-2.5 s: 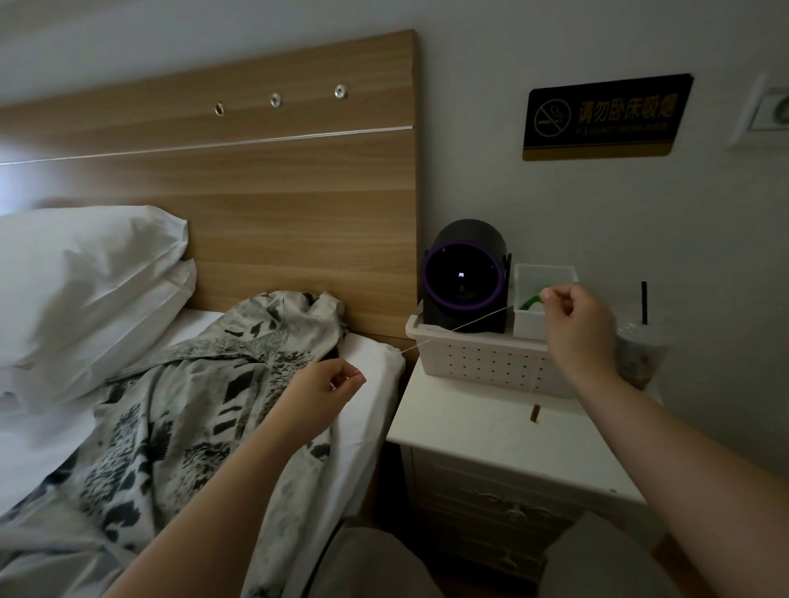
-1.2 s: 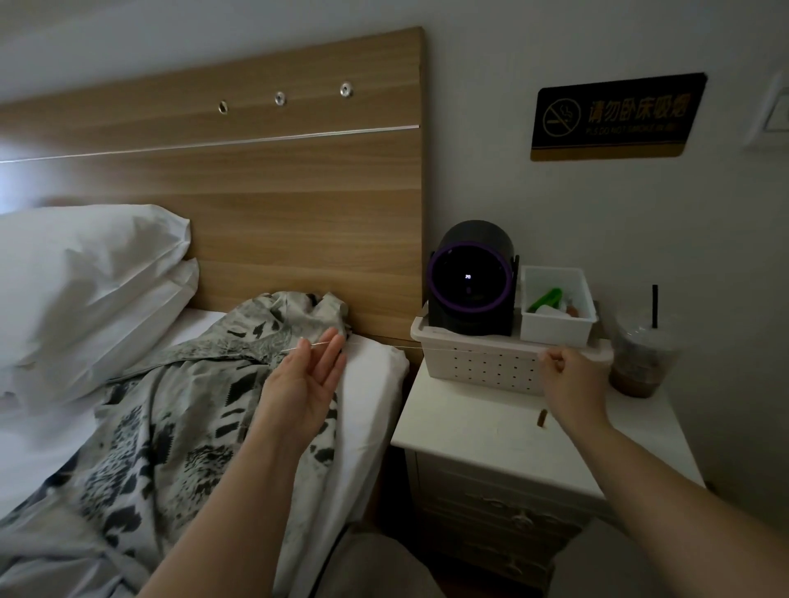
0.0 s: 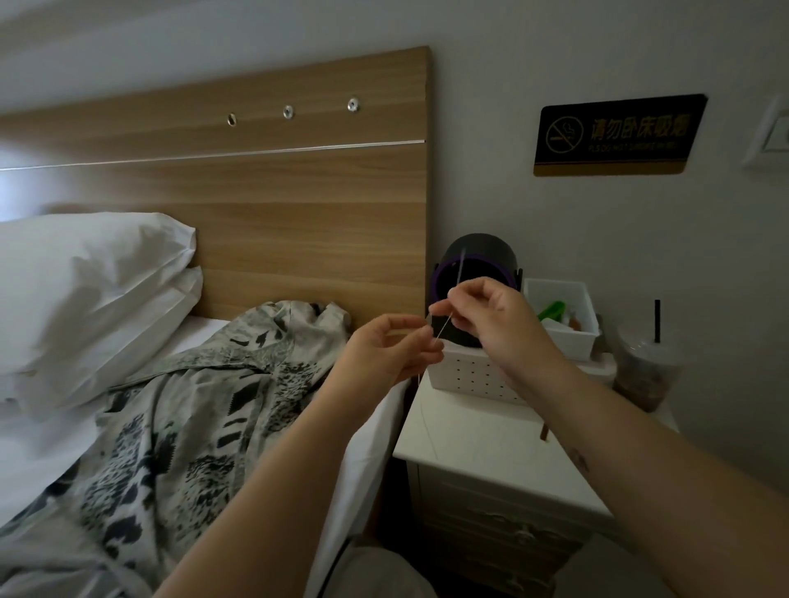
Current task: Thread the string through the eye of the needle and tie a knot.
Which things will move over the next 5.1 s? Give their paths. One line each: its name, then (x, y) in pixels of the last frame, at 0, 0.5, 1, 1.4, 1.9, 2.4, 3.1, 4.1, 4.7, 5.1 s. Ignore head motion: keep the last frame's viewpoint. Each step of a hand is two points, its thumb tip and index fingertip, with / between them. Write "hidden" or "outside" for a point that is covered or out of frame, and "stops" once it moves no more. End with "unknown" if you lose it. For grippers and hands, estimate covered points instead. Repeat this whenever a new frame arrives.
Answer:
needle with white thread: (456, 290) (366, 325) hidden hidden hidden hidden hidden hidden (294, 436) (303, 404)
grey and black patterned shirt: (197, 438) (197, 438) (194, 441) (188, 438) (185, 438) (145, 515) (110, 508) (275, 411) (237, 456) (257, 443)
left hand: (431, 329)/(428, 326) (316, 440)/(317, 429) (259, 462)/(251, 449) (251, 479)/(246, 454) (112, 433)/(137, 432) (103, 405)/(145, 404) (273, 484)/(289, 500) (276, 343)/(271, 300) (269, 506)/(251, 505) (303, 472)/(288, 461)
right hand: (452, 288)/(441, 296) (376, 340)/(368, 343) (283, 375)/(268, 395) (262, 386)/(281, 383) (285, 362)/(289, 373) (281, 417)/(283, 424) (221, 473)/(263, 473) (344, 337)/(370, 357) (289, 442)/(303, 443) (374, 361)/(375, 361)

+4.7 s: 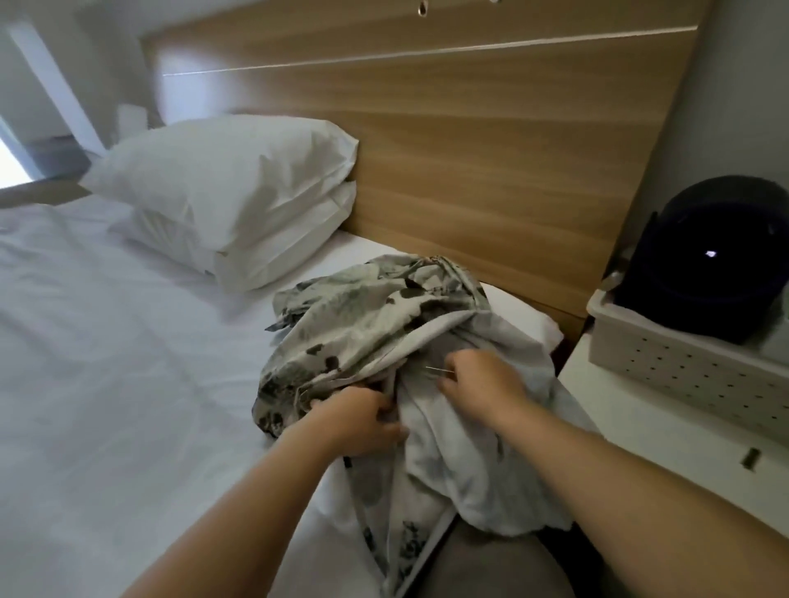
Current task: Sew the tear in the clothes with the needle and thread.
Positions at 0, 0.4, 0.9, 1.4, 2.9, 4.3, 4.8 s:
needle with white thread: (439, 370) (457, 342) (483, 300) (514, 251) (375, 291) (414, 298) hidden
grey and black patterned shirt: (401, 376) (420, 372) (411, 369) (390, 358) (417, 380) (422, 390) (403, 367)
left hand: (408, 428)/(388, 419) (443, 407)/(425, 391) (410, 372)/(393, 398) (326, 286)/(300, 328) (378, 241)/(393, 253) (438, 314)/(437, 281) (401, 217)/(428, 194)
right hand: (433, 374)/(446, 379) (539, 315)/(538, 315) (467, 368)/(488, 386) (486, 250)/(472, 269) (476, 333)/(478, 340) (411, 300)/(424, 304) (389, 196)/(404, 200)

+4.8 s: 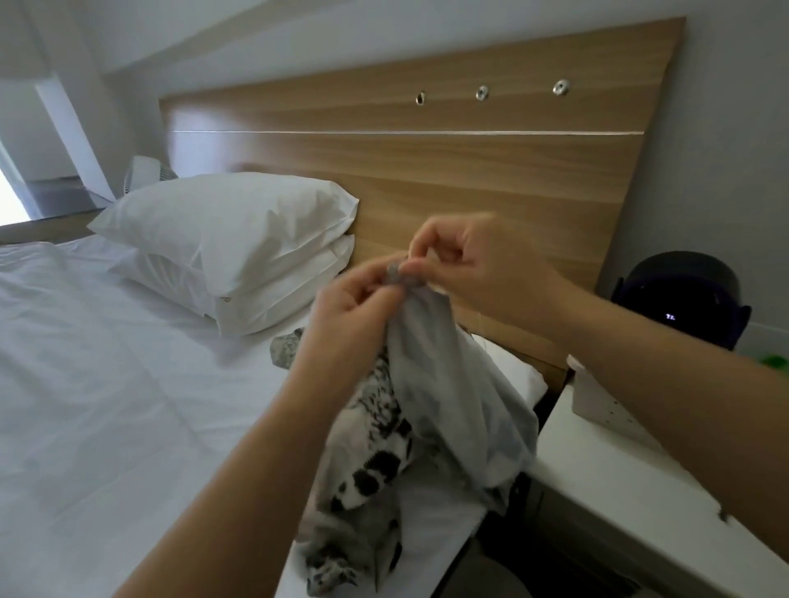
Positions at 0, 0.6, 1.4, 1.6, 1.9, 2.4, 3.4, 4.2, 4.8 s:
needle with white thread: hidden hidden hidden hidden hidden (647, 56) (518, 283) (491, 297) hidden
grey and black patterned shirt: (407, 413) (401, 448) (412, 445) (414, 444) (428, 425) (469, 265) (456, 454) (472, 447) (464, 447)
left hand: (408, 282)/(431, 266) (401, 364)/(415, 342) (434, 402)/(413, 430) (435, 412)/(410, 445) (419, 323)/(422, 353) (386, 89)/(388, 121) (463, 405)/(450, 417) (477, 315)/(469, 328) (466, 336)/(476, 327)
right hand: (398, 265)/(411, 268) (396, 365)/(401, 358) (417, 325)/(426, 333) (448, 304)/(459, 314) (517, 266)/(522, 280) (608, 25)/(608, 59) (489, 299)/(491, 303) (488, 300)/(497, 308) (497, 313)/(506, 331)

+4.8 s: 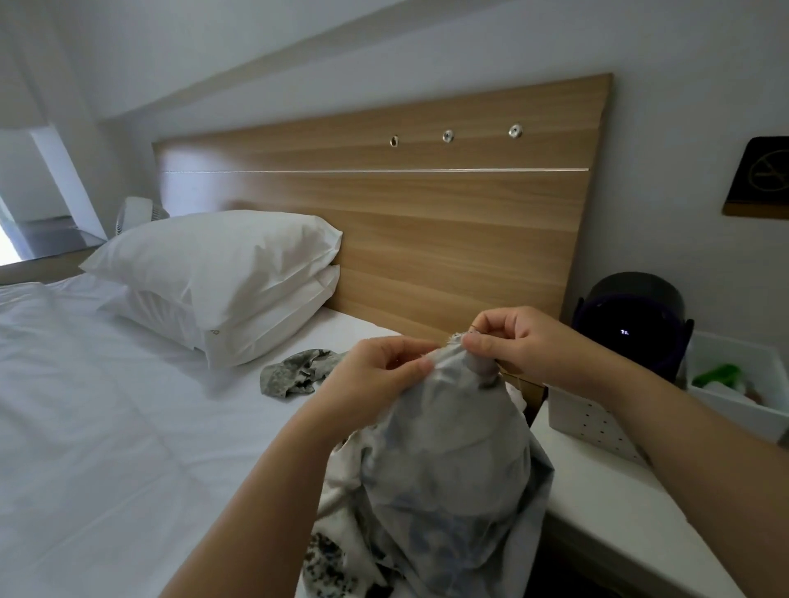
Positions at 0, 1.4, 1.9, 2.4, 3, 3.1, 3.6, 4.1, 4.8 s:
needle with white thread: hidden (452, 344) (456, 362) (458, 360) (444, 354) (443, 354) (443, 351) (465, 358) (481, 327)
grey and black patterned shirt: (432, 462) (445, 465) (443, 468) (442, 468) (444, 467) stops
left hand: (431, 360)/(441, 351) (437, 351)/(456, 358) (438, 349)/(456, 361) (436, 351)/(451, 357) (432, 352)/(440, 345) (431, 352)/(441, 342) (429, 344)/(448, 345) (449, 359)/(458, 352) (473, 366)/(478, 364)
right hand: (456, 338)/(465, 353) (458, 348)/(444, 352) (459, 367)/(452, 368) (460, 363)/(451, 367) (453, 360)/(453, 351) (453, 361)/(453, 351) (445, 353)/(451, 352) (462, 343)/(464, 339) (472, 311)/(470, 322)

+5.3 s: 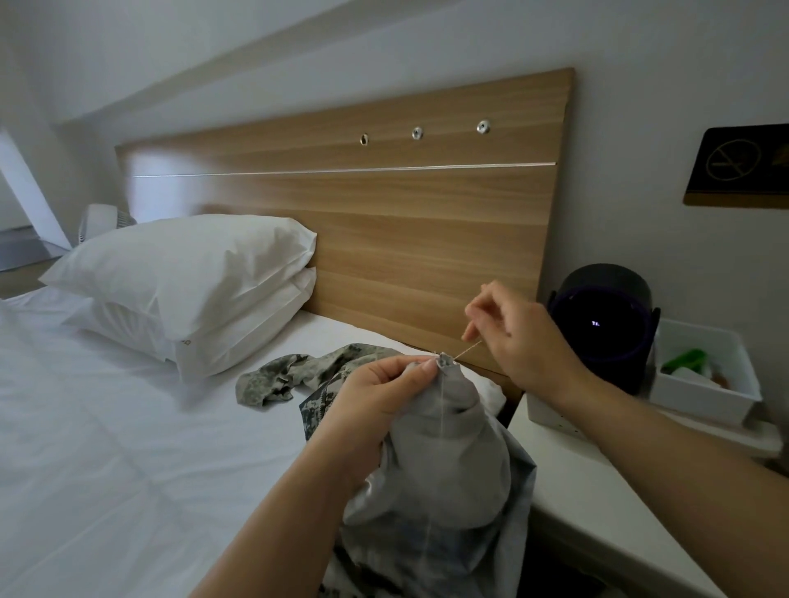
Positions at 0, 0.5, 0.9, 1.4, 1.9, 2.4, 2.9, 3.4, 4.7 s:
needle with white thread: (470, 346) (485, 353) (448, 367) (459, 340) (482, 357) (448, 363) (461, 336) (480, 340) (448, 362)
left hand: (438, 366)/(453, 372) (422, 363)/(435, 372) (426, 365)/(441, 372) (425, 364)/(437, 371) (428, 362)/(438, 370) (424, 362)/(436, 367) (421, 363)/(433, 370) (423, 362)/(434, 368) (438, 365)/(445, 377)
right hand: (466, 307)/(468, 319) (507, 337)/(511, 345) (449, 379)/(453, 373) (464, 339)/(475, 332) (501, 347)/(502, 350) (454, 366)/(460, 358) (468, 335)/(481, 326) (478, 330)/(490, 327) (439, 361)/(458, 359)

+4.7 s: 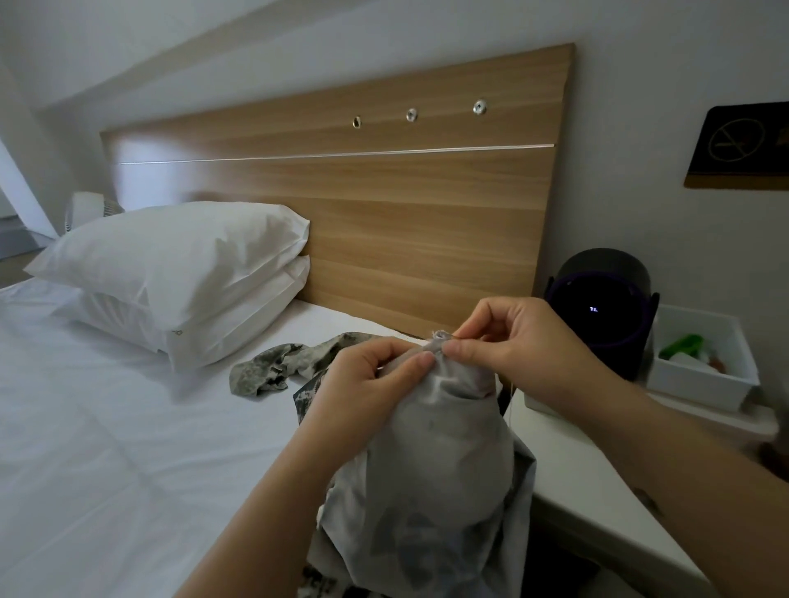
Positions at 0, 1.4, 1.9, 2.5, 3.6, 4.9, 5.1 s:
needle with white thread: (444, 350) (453, 353) (450, 353) (445, 333) hidden (426, 336) (435, 297)
left hand: (433, 353)/(441, 366) (438, 366)/(448, 381) (443, 363)/(454, 376) (443, 342)/(458, 353) (421, 344)/(441, 352) (414, 332)/(426, 340) (409, 333)/(421, 341)
right hand: (435, 349)/(454, 347) (463, 364)/(450, 366) (455, 355)/(441, 360) (455, 335)/(437, 325) (423, 338)/(424, 339) (418, 341)/(431, 347) (435, 286)/(441, 298)

